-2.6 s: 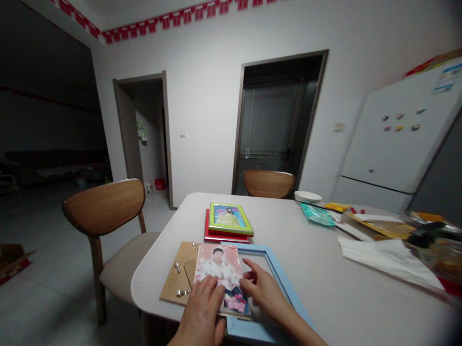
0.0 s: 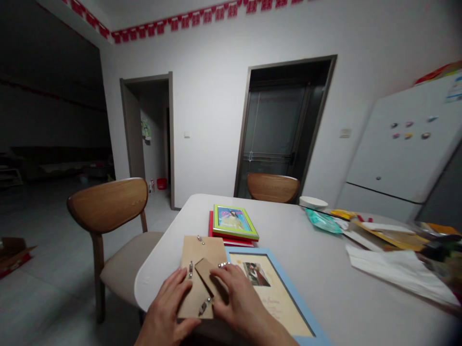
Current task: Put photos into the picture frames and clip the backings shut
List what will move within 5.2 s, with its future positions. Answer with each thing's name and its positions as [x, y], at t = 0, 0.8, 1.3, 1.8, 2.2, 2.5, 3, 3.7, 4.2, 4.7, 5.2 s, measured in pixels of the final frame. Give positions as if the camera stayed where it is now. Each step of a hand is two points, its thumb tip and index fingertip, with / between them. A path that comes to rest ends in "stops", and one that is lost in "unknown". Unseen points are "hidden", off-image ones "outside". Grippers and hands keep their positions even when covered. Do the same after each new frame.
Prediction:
light blue picture frame: [269, 293] [251, 291] stops
brown backing board of the blue frame: [204, 277] [250, 290] [251, 289] [251, 288] [251, 291] [247, 292] [246, 292] [248, 290] stops
left hand: [196, 318]/[195, 285] outside/[253, 312] outside/[243, 320] outside/[243, 317] outside/[243, 312] outside/[244, 316] outside/[243, 316] outside/[241, 311] outside/[241, 312] outside/[240, 323] outside/[241, 318]
right hand: [221, 300]/[209, 276] [267, 307]/[255, 293] [263, 281]/[257, 279] [265, 276]/[262, 281] [264, 274]/[259, 276] [243, 255]/[240, 261] [238, 252]/[239, 256] [231, 277]/[229, 285] [230, 280]/[228, 288] [229, 285]/[229, 297] [255, 309]/[248, 306]

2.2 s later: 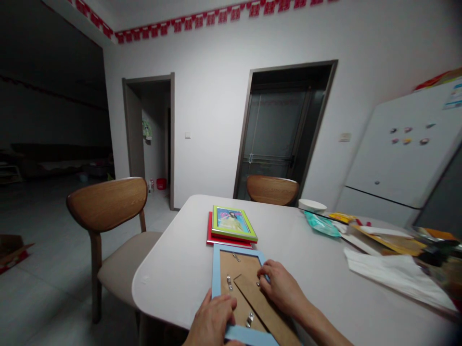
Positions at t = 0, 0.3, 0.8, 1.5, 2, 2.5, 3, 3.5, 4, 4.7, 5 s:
light blue picture frame: [250, 293] [246, 291] [245, 291] [246, 291] [246, 290] [247, 291] [248, 292] [249, 289] [257, 287] [258, 285] [255, 293]
brown backing board of the blue frame: [248, 292] [244, 292] [243, 293] [245, 290] [245, 290] [245, 289] [245, 290] [246, 287] [252, 284] [252, 283] [250, 290]
left hand: outside/[241, 313] outside/[241, 317] outside/[240, 316] outside/[238, 311] outside/[238, 313] outside/[237, 323] outside/[238, 319] outside/[239, 320] [251, 336]/[249, 311] [233, 308]/[231, 306] outside/[252, 320]
right hand: [261, 275]/[257, 277] [241, 256]/[238, 262] [236, 253]/[237, 257] [229, 277]/[227, 285] [227, 281]/[225, 289] [227, 286]/[227, 297] [252, 310]/[245, 307] outside/[245, 311] [263, 333]/[250, 313] [286, 290]/[273, 273] [268, 280]/[261, 268]

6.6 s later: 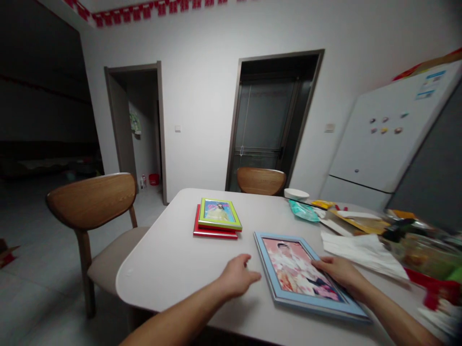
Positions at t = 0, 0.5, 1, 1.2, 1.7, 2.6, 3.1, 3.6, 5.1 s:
pink portrait photo with beige printed back: [302, 270] [293, 267] stops
lime green picture frame: [219, 213] [221, 213] [234, 216] [237, 235] [227, 281] [227, 281] [226, 280] stops
brown backing board of the green frame: hidden hidden hidden [236, 241] [227, 277] [227, 279] [226, 279] [224, 279] [226, 275]
left hand: [257, 275]/[252, 257] [213, 219]/[210, 215] [229, 233]/[223, 222] [237, 230]/[229, 214] [202, 280]/[199, 252] [197, 292]/[196, 262] [197, 292]/[198, 263] stops

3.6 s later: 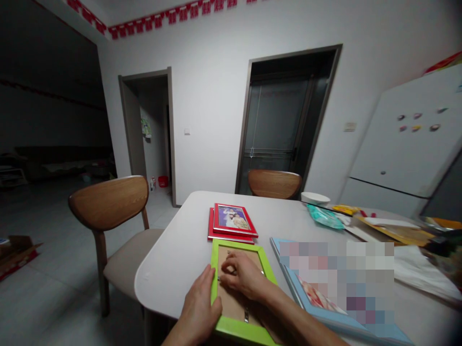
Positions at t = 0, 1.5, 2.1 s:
brown backing board of the green frame: [244, 288] [246, 284] [248, 274]
left hand: [215, 300]/[213, 270] [216, 301]/[214, 272] [228, 288]/[230, 269]
right hand: [224, 273]/[225, 269] [247, 295]/[237, 278] [250, 278]/[240, 266]

